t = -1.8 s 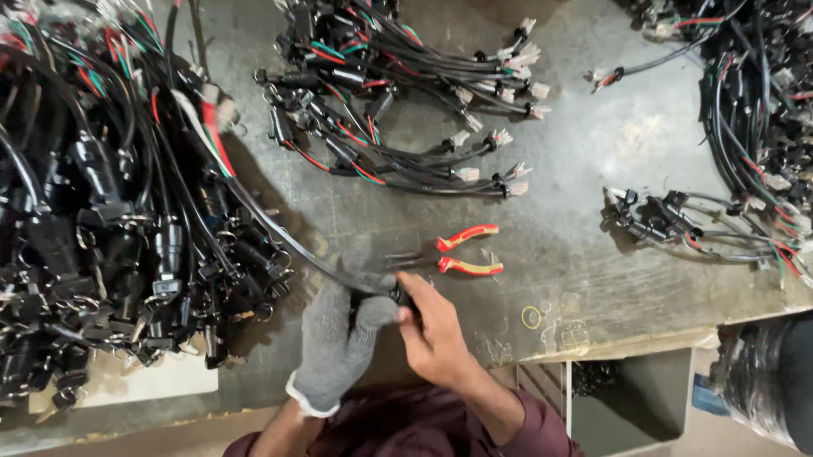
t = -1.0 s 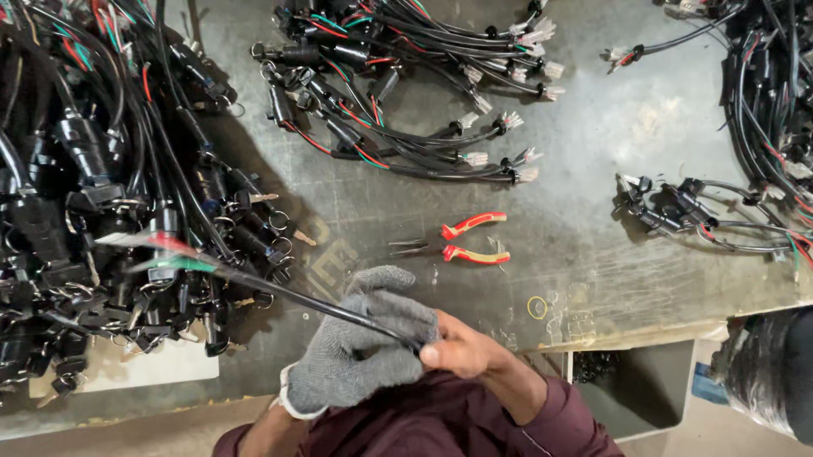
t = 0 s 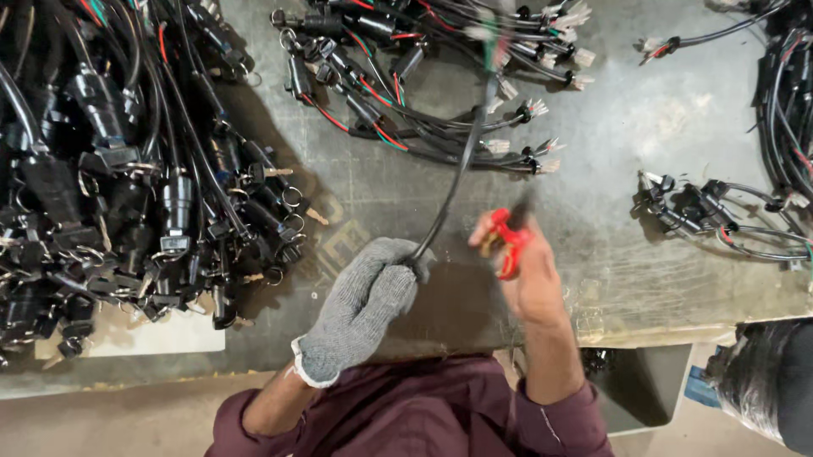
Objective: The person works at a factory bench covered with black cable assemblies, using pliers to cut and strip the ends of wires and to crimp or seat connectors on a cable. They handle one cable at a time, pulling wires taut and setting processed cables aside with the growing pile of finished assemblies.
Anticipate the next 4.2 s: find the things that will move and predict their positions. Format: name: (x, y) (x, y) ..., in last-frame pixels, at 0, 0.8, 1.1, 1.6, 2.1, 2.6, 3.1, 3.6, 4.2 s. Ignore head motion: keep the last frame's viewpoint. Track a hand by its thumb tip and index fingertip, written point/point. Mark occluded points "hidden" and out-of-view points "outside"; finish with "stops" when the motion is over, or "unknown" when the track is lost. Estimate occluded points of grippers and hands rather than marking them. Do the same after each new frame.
red and yellow pliers: (508, 236) (437, 278) (439, 286) (431, 303) (441, 309) (443, 221) stops
black ignition switch cable: (459, 180) (450, 201) (460, 205) (480, 203) (497, 280) hidden hidden hidden hidden
black ignition switch cable: hidden hidden hidden hidden hidden hidden (423, 134) (422, 318) (460, 275)
left hand: (402, 277)/(418, 259) (410, 322)/(396, 248) (414, 314)/(392, 252) (396, 308)/(395, 253) (408, 358)/(413, 286) (162, 226)/(20, 198) (383, 322)/(364, 270) (368, 323)/(351, 291) (390, 317)/(401, 300)
right hand: (468, 250)/(477, 236) (431, 285)/(426, 262) (424, 292)/(435, 267) (417, 312)/(436, 289) (409, 312)/(423, 291) (411, 157)/(440, 113) (417, 102)/(429, 88) (474, 289)/(458, 286) (443, 357)/(418, 356)

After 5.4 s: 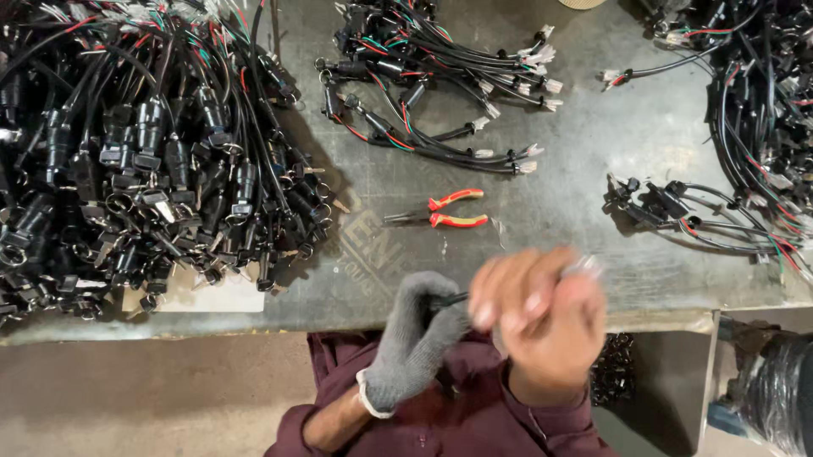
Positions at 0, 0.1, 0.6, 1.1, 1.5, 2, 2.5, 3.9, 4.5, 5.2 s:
red and yellow pliers: (441, 212) (441, 212) (441, 212) (441, 212) (441, 212) (441, 212) (441, 212) (441, 212) (441, 212) (479, 243)
black ignition switch cable: (460, 298) (472, 315) (393, 241) (341, 262) (333, 241) (341, 221) (333, 286) (393, 187) (392, 181) (451, 179)
left hand: (463, 325)/(456, 303) (451, 324)/(452, 312) (407, 266)/(419, 258) (418, 280)/(405, 230) (411, 267)/(401, 215) (414, 259)/(408, 237) (404, 300)/(411, 290) (390, 234)/(402, 223) (389, 237)/(399, 232) (414, 239)/(428, 228)
right hand: (600, 278)/(551, 311) (602, 283)/(559, 314) (437, 282)/(410, 266) (435, 280)/(427, 244) (419, 278)/(419, 245) (421, 268)/(416, 258) (419, 308)/(393, 303) (436, 342)/(494, 312) (421, 281)/(458, 241) (450, 244)/(448, 232)

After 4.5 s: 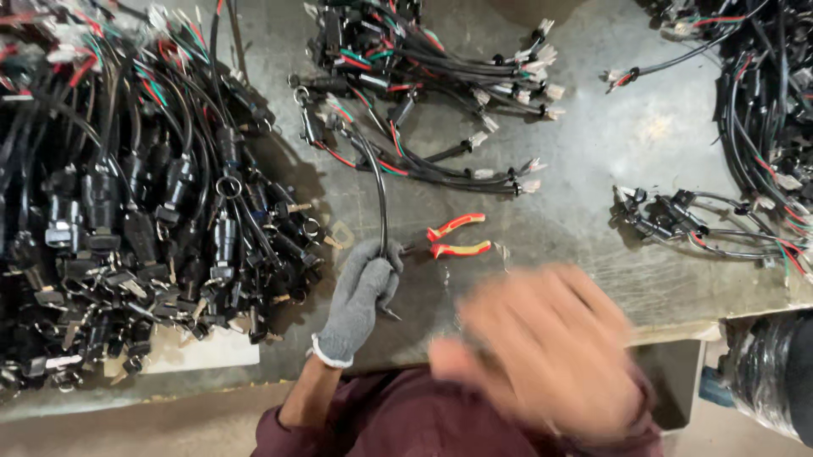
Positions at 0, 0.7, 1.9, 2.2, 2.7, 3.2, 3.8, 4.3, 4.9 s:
red and yellow pliers: (443, 241) (481, 266) (446, 280) (437, 281) (417, 250) (443, 202) stops
black ignition switch cable: (382, 203) (449, 209) (449, 195) (449, 189) (412, 205) hidden hidden hidden hidden
black ignition switch cable: hidden hidden hidden hidden hidden (396, 164) (452, 225) (396, 270) (492, 294)
left hand: (384, 265)/(395, 257) (414, 280)/(427, 262) (401, 299)/(400, 250) (407, 300)/(399, 240) (390, 294)/(380, 233) (330, 248)/(301, 192) (438, 285)/(438, 271) (391, 244)/(411, 227) (470, 313)/(474, 302)
right hand: (430, 356)/(468, 307) (449, 264)/(445, 250) (440, 292)/(454, 278) (419, 296)/(435, 276) (396, 269)/(423, 252) (405, 177)/(402, 161) (470, 215)/(453, 210) (414, 297)/(410, 281) (529, 221)/(477, 236)

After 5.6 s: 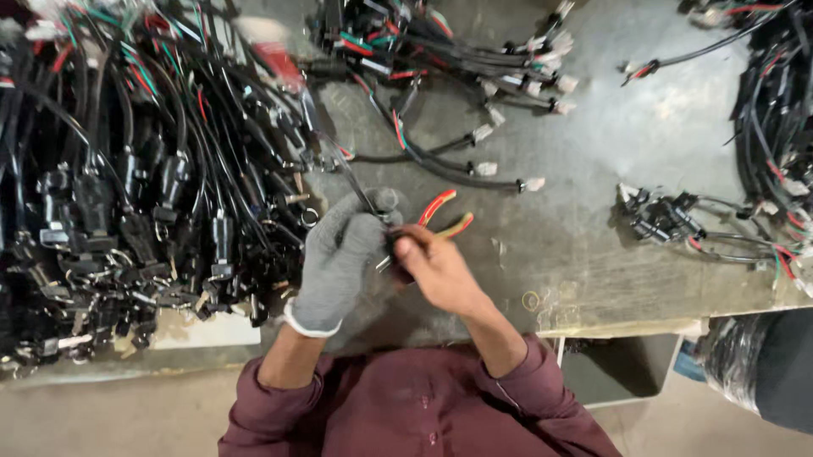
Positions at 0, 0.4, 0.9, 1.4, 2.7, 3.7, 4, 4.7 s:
red and yellow pliers: (429, 225) (429, 225) (429, 225) (429, 225) (429, 225) (425, 254) (432, 261) (432, 273)
black ignition switch cable: (347, 171) (283, 261) (297, 262) (297, 222) (384, 178) (438, 202) (436, 218) (425, 192)
left hand: (370, 225)/(379, 204) (388, 266)/(359, 237) (420, 271)/(409, 250) (417, 271)/(411, 241) (406, 242)/(413, 219) (387, 274)/(383, 237) (388, 288)/(392, 234) (408, 294)/(382, 244)
right hand: (406, 245)/(399, 227) (420, 269)/(418, 220) (427, 271)/(424, 231) (439, 270)/(426, 238) (423, 239)/(424, 222) (416, 255)/(416, 238) (405, 263)/(419, 246) (424, 284)/(436, 264)

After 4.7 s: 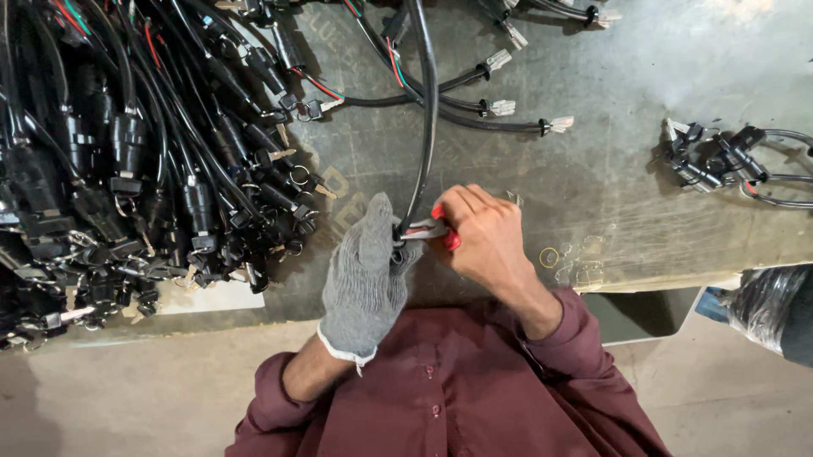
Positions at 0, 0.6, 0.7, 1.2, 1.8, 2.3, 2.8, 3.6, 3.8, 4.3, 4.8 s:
red and yellow pliers: (440, 230) (433, 234) (444, 244) (409, 182) (424, 160) stops
black ignition switch cable: (429, 133) (451, 134) (469, 201) hidden hidden hidden hidden hidden hidden hidden hidden
black ignition switch cable: (447, 117) (447, 117) (447, 117) (447, 117) (440, 166) (429, 187) (369, 222) (504, 276) (422, 123) (320, 220) (311, 211)
left hand: (414, 251)/(381, 198) (414, 270)/(392, 199) (412, 285)/(411, 213) (276, 239)/(238, 182) (393, 195)/(366, 138) (409, 194)/(425, 179) (333, 230)/(375, 220) (466, 272)/(456, 252) (395, 195)/(411, 190) (409, 232)/(400, 183) (415, 236)/(376, 153)
right hand: (433, 238)/(445, 217) (423, 243)/(438, 221) (425, 247)/(430, 221) (386, 213)/(418, 156) (452, 155)/(437, 157) (443, 203)/(420, 228) (390, 241)/(409, 233) (738, 209)/(640, 250) (535, 106)/(509, 117) (428, 220)/(429, 180) (436, 233)/(421, 197)

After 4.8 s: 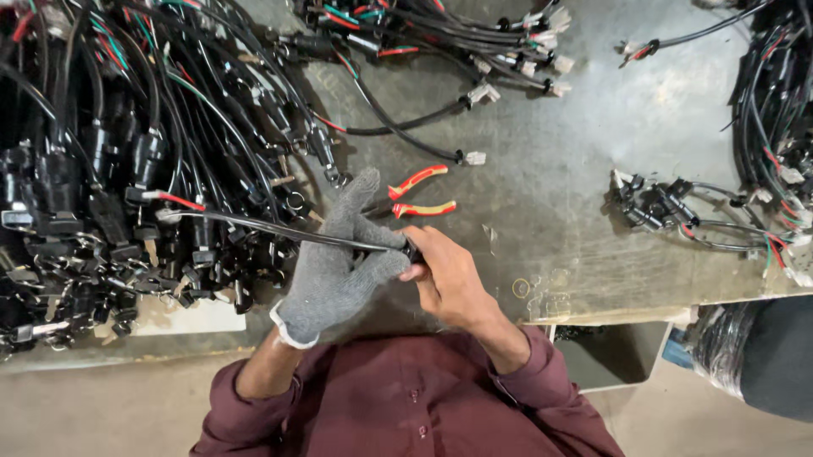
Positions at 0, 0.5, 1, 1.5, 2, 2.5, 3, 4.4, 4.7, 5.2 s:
red and yellow pliers: (408, 199) (408, 199) (408, 199) (401, 201) (426, 229) (427, 237) (429, 252) (423, 194) stops
black ignition switch cable: (305, 236) (308, 212) (307, 209) (308, 126) (427, 169) (417, 188) (425, 169) hidden hidden hidden
pair of black switch cables: (394, 127) (394, 127) (394, 127) (394, 127) (394, 127) (394, 127) (394, 127) (394, 127) (381, 112) (420, 111)
left hand: (399, 262)/(368, 188) (413, 263)/(423, 231) (411, 265)/(416, 253) (353, 223)/(364, 205) (394, 247)/(395, 217) (398, 281)/(393, 216) (407, 270)/(382, 218) (146, 216)/(54, 161) (348, 214)/(335, 164) (340, 191)/(314, 149)
right hand: (417, 264)/(405, 229) (416, 253)/(412, 251) (420, 272)/(395, 249) (399, 239)/(407, 187) (424, 236)/(422, 221) (424, 246)/(425, 225) (427, 256)/(436, 242) (382, 167)/(399, 125) (386, 118)/(390, 103) (448, 115)/(453, 107)

